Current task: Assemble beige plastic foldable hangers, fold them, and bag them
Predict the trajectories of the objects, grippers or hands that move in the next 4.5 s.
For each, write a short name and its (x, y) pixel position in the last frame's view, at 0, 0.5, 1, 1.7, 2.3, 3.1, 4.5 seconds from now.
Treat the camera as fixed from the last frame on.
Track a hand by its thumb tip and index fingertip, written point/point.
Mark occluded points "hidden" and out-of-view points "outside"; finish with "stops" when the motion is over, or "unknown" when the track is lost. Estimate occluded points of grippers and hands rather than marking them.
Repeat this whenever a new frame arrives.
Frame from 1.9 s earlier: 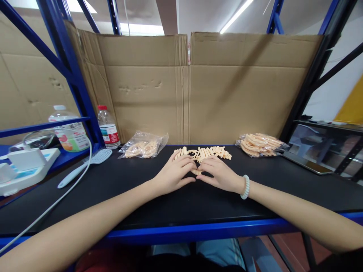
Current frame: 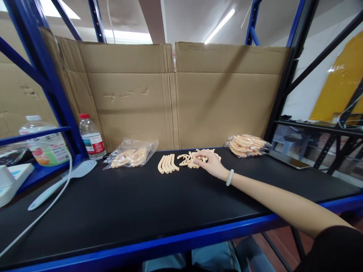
right hand: (193, 160)/(194, 160) (193, 161)/(194, 161) (186, 159)/(185, 157) (190, 169)/(188, 166) (192, 165)/(193, 165) stops

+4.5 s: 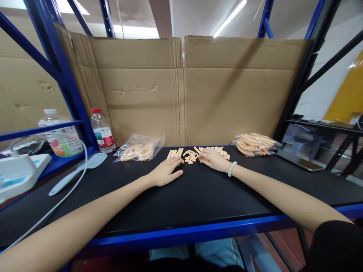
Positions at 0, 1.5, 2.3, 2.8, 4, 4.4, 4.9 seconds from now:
beige plastic hanger arm: (169, 156) (169, 156) (169, 156) (169, 156) (161, 156) (157, 150) (156, 154)
beige plastic hanger hook: hidden hidden hidden (189, 149) (189, 148) (193, 144) (196, 155)
left hand: (183, 172)/(184, 162) (183, 171)/(185, 161) (182, 169)/(183, 158) (171, 164)/(174, 153) (169, 162)/(170, 164) (170, 157)/(173, 159) (182, 168)/(179, 166)
right hand: (200, 161)/(199, 160) (203, 160)/(200, 154) (189, 163)/(186, 156) (191, 148)/(189, 149) (187, 145)/(187, 147) (195, 138)/(195, 141) (195, 156)/(194, 156)

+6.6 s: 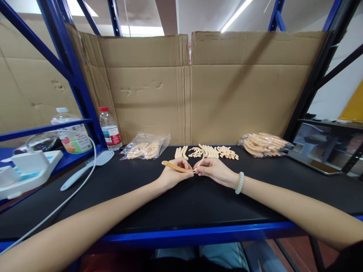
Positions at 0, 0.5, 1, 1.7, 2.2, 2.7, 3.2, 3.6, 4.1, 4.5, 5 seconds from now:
beige plastic hanger arm: (177, 168) (179, 170) (181, 173) (180, 173) (177, 164) (176, 160) (176, 159) (175, 159) (176, 160) (178, 163) (177, 164)
beige plastic hanger hook: (201, 161) (200, 159) (200, 159) (200, 159) (195, 166) (190, 156) (194, 158) (193, 158) (194, 157) (194, 160) (191, 164)
beige plastic hanger arm: hidden hidden hidden hidden (202, 148) (202, 148) (204, 150) (210, 148) (204, 152) (205, 151) (203, 155)
left hand: (196, 174)/(188, 171) (197, 175)/(188, 173) (198, 176)/(191, 176) (200, 178)/(190, 177) (197, 171)/(188, 169) (196, 167)/(191, 165) (196, 168)/(193, 165) (196, 169)/(190, 166) (195, 170)/(192, 166) (196, 174)/(193, 169) (198, 176)/(193, 172)
right hand: (196, 169)/(197, 169) (196, 170)/(197, 171) (195, 173)/(198, 173) (196, 175)/(198, 172) (194, 168)/(197, 169) (206, 148)/(204, 149) (205, 157)/(203, 159) (211, 141)/(209, 143) (203, 158)/(203, 150) (198, 166)/(198, 161) (197, 171)/(196, 167)

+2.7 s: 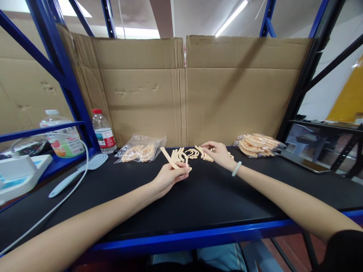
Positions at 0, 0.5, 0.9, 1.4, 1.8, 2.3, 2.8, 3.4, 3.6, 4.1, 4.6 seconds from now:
beige plastic hanger hook: (186, 158) (190, 161) (189, 160) (190, 160) (189, 162) (187, 166) (185, 165) (185, 162) (185, 161) (183, 160) (182, 155)
beige plastic hanger arm: (199, 150) (200, 152) (205, 150) (199, 154) (201, 153) (199, 157) (198, 160) (198, 162) (198, 162) (197, 158) (201, 164)
left hand: (192, 170)/(187, 168) (192, 170)/(189, 167) (191, 171)/(186, 168) (191, 172)/(188, 168) (192, 176)/(189, 171) (193, 178)/(189, 174) (193, 178)/(187, 174) (191, 176)/(185, 172) (190, 175)/(185, 172) (189, 172)/(184, 169) (187, 167)/(181, 166)
right hand: (201, 150)/(200, 151) (201, 159)/(199, 161) (207, 143)/(205, 145) (199, 160)/(199, 152) (194, 168)/(194, 163) (193, 173)/(192, 169) (191, 177)/(191, 172) (190, 177)/(191, 171) (190, 176)/(191, 171) (187, 172)/(190, 169) (201, 165)/(201, 161)

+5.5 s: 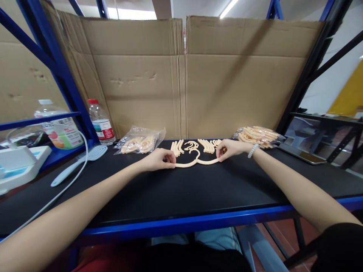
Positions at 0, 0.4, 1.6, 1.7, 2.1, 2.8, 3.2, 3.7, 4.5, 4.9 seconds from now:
left hand: (175, 167)/(176, 166) (176, 168)/(176, 167) (172, 165)/(171, 165) (173, 165)/(171, 164) (169, 165)/(169, 162) (169, 166)/(169, 163) (169, 166)/(168, 166) (168, 165)/(167, 164) (169, 154)/(173, 154) (168, 153)/(174, 151)
right hand: (220, 162)/(219, 161) (220, 162)/(220, 161) (220, 164)/(221, 161) (221, 164)/(220, 161) (226, 162)/(221, 160) (227, 161)/(223, 160) (225, 161)/(224, 161) (224, 160)/(223, 160) (221, 149)/(222, 151) (211, 145)/(209, 146)

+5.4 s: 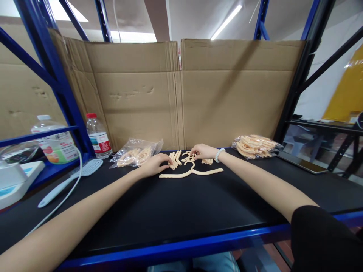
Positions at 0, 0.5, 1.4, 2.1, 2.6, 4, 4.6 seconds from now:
beige plastic hanger arm: (171, 159) (169, 161) (171, 168) (175, 174) (175, 166) (176, 174) (175, 176)
beige plastic hanger hook: (190, 153) (190, 152) (196, 165) (202, 157) (201, 155) (199, 162) (200, 161)
left hand: (171, 166)/(173, 166) (168, 165)/(171, 167) (181, 175)/(187, 177) (179, 176)/(188, 175) (182, 170)/(178, 154) (191, 179)/(188, 178) (191, 181)/(190, 179)
right hand: (194, 160)/(191, 157) (194, 151)/(192, 152) (195, 170)/(195, 168) (196, 171)/(197, 168) (197, 169)/(199, 168) (194, 176)/(195, 176) (193, 176)/(198, 176)

